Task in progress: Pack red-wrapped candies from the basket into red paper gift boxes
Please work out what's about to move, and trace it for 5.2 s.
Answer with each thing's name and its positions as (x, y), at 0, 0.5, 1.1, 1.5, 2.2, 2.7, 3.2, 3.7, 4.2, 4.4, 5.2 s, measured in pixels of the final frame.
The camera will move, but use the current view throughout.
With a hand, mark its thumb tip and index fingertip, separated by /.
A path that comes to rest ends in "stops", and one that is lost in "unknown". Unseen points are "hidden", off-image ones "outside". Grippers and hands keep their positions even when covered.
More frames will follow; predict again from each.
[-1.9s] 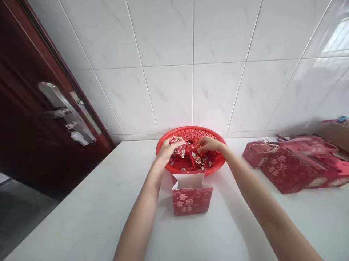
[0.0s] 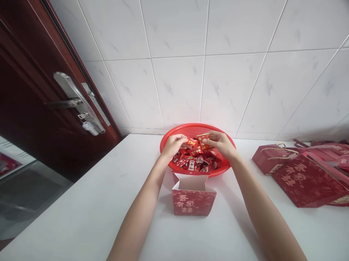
left hand: (191, 138)/(187, 142) (197, 141)/(191, 145) (197, 138)/(194, 147) (196, 141)/(189, 144) (200, 148)/(194, 150) (200, 148)/(194, 149) (200, 147)/(193, 148) (196, 140)/(193, 150) (198, 144)/(197, 143) (200, 146)/(194, 148) (192, 143)/(191, 133)
right hand: (201, 139)/(202, 139) (199, 144)/(201, 137) (207, 145)/(197, 144) (203, 142)/(201, 125) (197, 145)/(199, 140) (197, 146)/(201, 144) (197, 147)/(202, 144) (199, 145)/(199, 142) (197, 143)/(198, 141) (196, 146)/(197, 144) (205, 137)/(209, 134)

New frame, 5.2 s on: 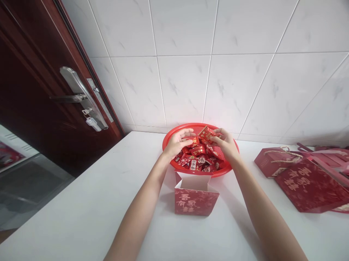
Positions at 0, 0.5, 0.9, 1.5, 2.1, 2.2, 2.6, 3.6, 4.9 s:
left hand: (195, 142)/(194, 132) (201, 146)/(198, 139) (200, 143)/(196, 137) (201, 142)/(196, 146) (201, 144)/(195, 148) (201, 143)/(196, 147) (196, 140)/(195, 145) (191, 158)/(195, 155) (198, 170)/(202, 171)
right hand: (208, 136)/(212, 134) (201, 142)/(204, 139) (202, 141)/(206, 136) (199, 143)/(201, 136) (198, 147)/(201, 138) (197, 148)/(201, 138) (199, 146)/(203, 136) (202, 143)/(205, 136) (202, 143)/(205, 136)

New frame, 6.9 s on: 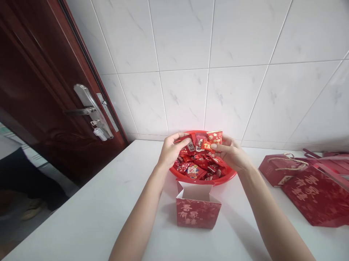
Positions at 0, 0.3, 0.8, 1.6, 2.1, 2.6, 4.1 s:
handful of red-wrapped candies: (208, 141) (206, 143) (206, 142) (207, 141) (208, 141) (212, 143) (204, 172)
left hand: (193, 138)/(190, 137) (197, 137)/(194, 138) (196, 136)/(194, 136) (199, 138)/(196, 133) (197, 137)/(196, 135) (201, 140)/(198, 136) (186, 204)/(188, 189)
right hand: (209, 146)/(207, 136) (207, 148)/(206, 139) (205, 145)/(204, 139) (206, 144)/(208, 138) (207, 144)/(207, 137) (210, 146)/(212, 139) (203, 182)/(197, 171)

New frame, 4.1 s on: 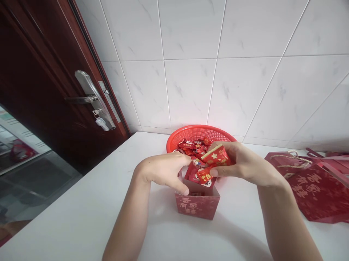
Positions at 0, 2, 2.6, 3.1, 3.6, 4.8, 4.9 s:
red paper gift box with gold characters: (197, 202) (200, 202) (199, 203) (200, 202) (210, 196) (213, 178) (214, 175)
handful of red-wrapped candies: (208, 164) (205, 169) (199, 185) (201, 195) (205, 197) hidden hidden
left hand: (189, 195)/(190, 181) (192, 197)/(197, 181) (190, 197)/(190, 183) (192, 198)/(200, 179) (189, 197)/(206, 195) (202, 150)/(206, 139) (203, 151)/(206, 135)
right hand: (208, 173)/(202, 163) (209, 180)/(202, 180) (206, 190)/(195, 188) (213, 179)/(210, 177) (228, 205)/(216, 163) (226, 148)/(226, 145) (227, 145)/(229, 144)

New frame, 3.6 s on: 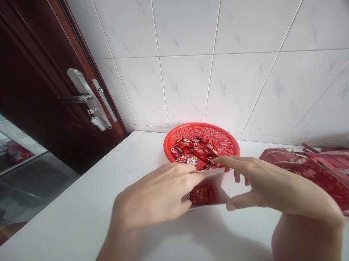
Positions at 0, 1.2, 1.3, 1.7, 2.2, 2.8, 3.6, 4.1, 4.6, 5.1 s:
red paper gift box with gold characters: (206, 193) (209, 177) (209, 173) (205, 173) (207, 171) (208, 171) (205, 160) (203, 162) (230, 151) outside
left hand: (185, 195)/(203, 192) (197, 148)/(202, 137) (197, 148)/(202, 133) (197, 141)/(196, 130) (198, 137)/(194, 123) (200, 144)/(200, 131) (200, 143)/(198, 137) (199, 131)/(195, 139) (205, 132)/(201, 124) (186, 128)/(188, 123)
right hand: (225, 202)/(213, 160) (221, 145)/(221, 143) (222, 143)/(225, 141) (226, 142)/(228, 142) (220, 144)/(214, 131) (223, 141)/(218, 130) (215, 135)/(213, 136) (217, 136)/(217, 135) (241, 129)/(240, 135) (318, 167)/(317, 174)

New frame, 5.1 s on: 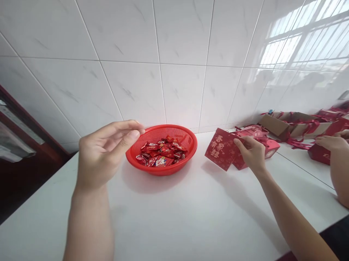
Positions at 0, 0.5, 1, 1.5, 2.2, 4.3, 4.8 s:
red paper gift box with gold characters: (222, 149) (229, 154) (240, 153) stops
left hand: (140, 131)/(141, 127) (136, 137)/(137, 133) (136, 141)/(139, 138) (140, 146)/(143, 141) (140, 148)/(145, 145) unknown
right hand: (234, 139)/(236, 143) (239, 148)/(239, 150) (248, 149)/(248, 151) (248, 144)/(250, 146) (209, 155)/(205, 150) (191, 167)/(187, 160) (192, 168)/(186, 160)

